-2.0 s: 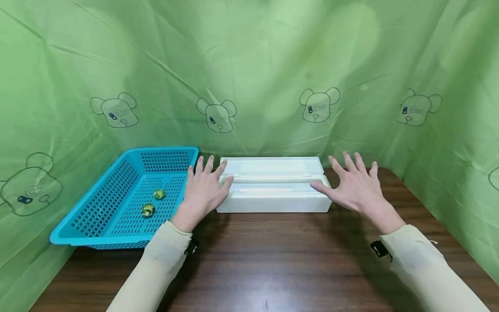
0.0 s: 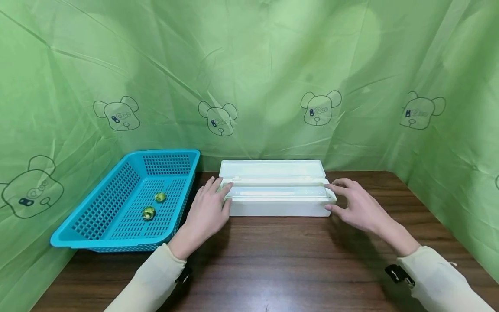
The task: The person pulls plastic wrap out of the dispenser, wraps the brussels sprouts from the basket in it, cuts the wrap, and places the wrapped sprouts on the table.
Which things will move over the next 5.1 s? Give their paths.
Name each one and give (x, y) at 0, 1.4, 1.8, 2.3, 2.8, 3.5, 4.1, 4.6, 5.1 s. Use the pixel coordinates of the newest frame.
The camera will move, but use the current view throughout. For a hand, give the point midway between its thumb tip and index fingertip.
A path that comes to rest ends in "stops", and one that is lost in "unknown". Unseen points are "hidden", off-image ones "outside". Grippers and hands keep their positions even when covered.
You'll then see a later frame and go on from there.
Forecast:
clear plastic wrap: (275, 193) (276, 191) (276, 190) (276, 189) (275, 189) (275, 188) (275, 186) (275, 183) (275, 179)
left hand: (229, 192) (228, 193) (228, 188) (231, 184) (229, 183) (228, 183) (226, 179) (225, 174) (225, 167)
right hand: (325, 197) (324, 196) (324, 189) (318, 183) (318, 185) (320, 184) (322, 179) (323, 174) (324, 168)

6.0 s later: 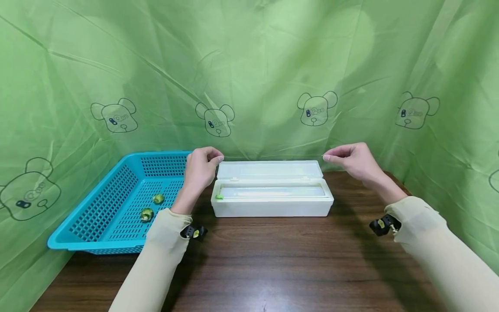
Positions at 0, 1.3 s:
left hand: (220, 157) (217, 140)
right hand: (325, 156) (331, 139)

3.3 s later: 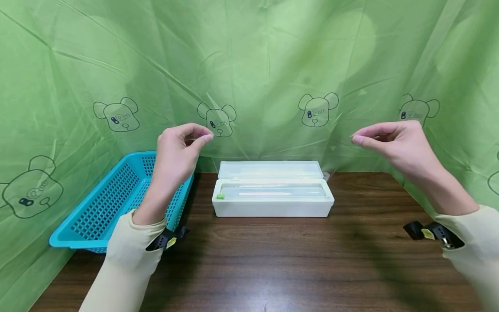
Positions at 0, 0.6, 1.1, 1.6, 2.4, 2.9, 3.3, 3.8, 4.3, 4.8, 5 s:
clear plastic wrap: (278, 160) (280, 168) (280, 177) (280, 198) (279, 223) (277, 232) (277, 237) (276, 240) (274, 243) stops
left hand: (210, 135) (207, 148) (204, 167) (205, 198) (208, 244) (212, 258) (215, 275) (213, 285) (216, 287) (219, 283) (223, 259)
right hand: (357, 138) (365, 153) (369, 174) (372, 205) (365, 250) (356, 265) (350, 272) (345, 286) (339, 288) (334, 269) (328, 255)

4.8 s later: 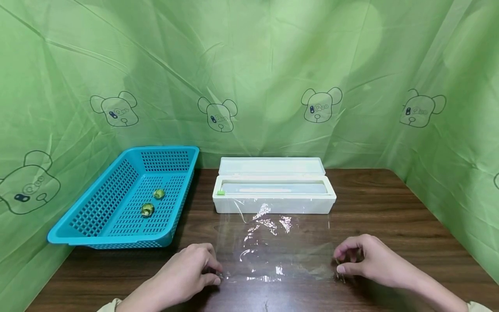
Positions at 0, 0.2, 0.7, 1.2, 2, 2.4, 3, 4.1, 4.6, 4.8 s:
left hand: (220, 281) (224, 257) (223, 253) (222, 257) (224, 255) (224, 251) (223, 252) (221, 250) stops
right hand: (336, 267) (330, 254) (326, 253) (328, 258) (328, 254) (330, 256) (328, 255) stops

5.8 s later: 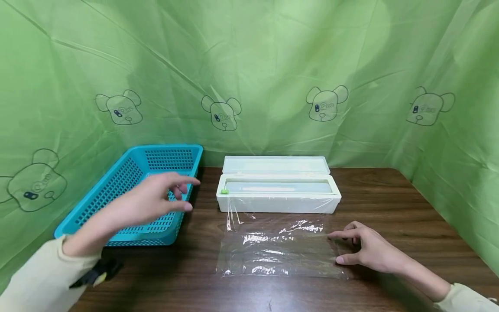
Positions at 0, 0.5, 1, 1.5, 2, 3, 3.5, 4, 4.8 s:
left hand: (195, 197) (173, 164) (167, 169) (164, 177) (161, 184) (159, 191) (159, 192) (160, 192) (160, 183)

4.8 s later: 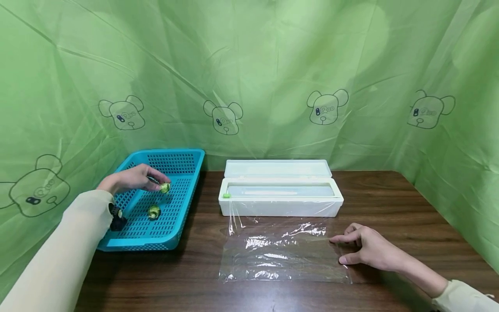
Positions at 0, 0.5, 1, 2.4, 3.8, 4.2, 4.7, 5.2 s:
green brussels sprout: (165, 187) (169, 183) (174, 178) (223, 196) (277, 250) (283, 259) stops
left hand: (162, 187) (166, 182) (171, 176) (222, 197) (279, 253) (284, 261) stops

